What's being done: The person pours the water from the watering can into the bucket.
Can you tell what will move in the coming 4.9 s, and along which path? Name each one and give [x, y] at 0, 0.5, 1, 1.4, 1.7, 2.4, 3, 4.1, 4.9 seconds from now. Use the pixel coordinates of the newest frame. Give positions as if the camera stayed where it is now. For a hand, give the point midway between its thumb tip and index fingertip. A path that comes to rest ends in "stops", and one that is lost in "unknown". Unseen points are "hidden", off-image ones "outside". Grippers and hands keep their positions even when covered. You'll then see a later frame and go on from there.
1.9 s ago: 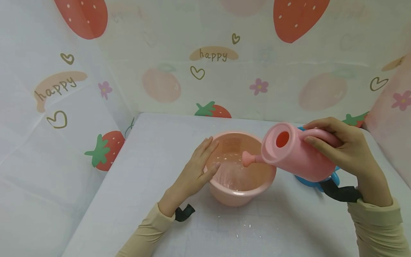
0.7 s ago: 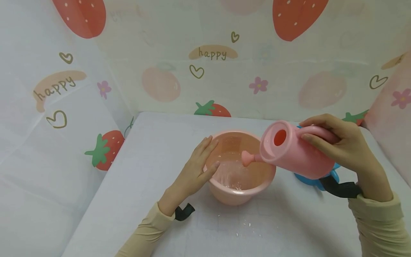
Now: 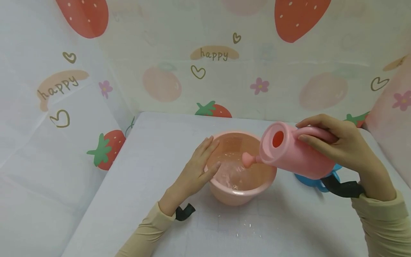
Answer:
pink watering can: [296, 151] [299, 150] [301, 149] [305, 148] [307, 147] [312, 146] [315, 146] [323, 147] [333, 150]
right hand: [291, 135] [292, 134] [292, 133] [296, 133] [297, 132] [300, 132] [308, 132] [318, 133] [330, 131]

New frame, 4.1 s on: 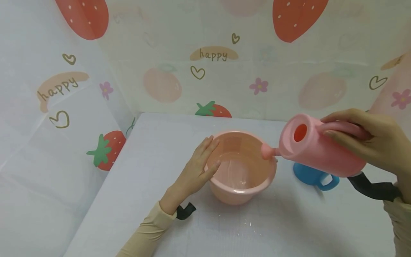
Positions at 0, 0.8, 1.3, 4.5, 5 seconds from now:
pink watering can: [322, 146] [332, 150] [339, 156] hidden hidden
right hand: [317, 132] [328, 130] [340, 131] unknown

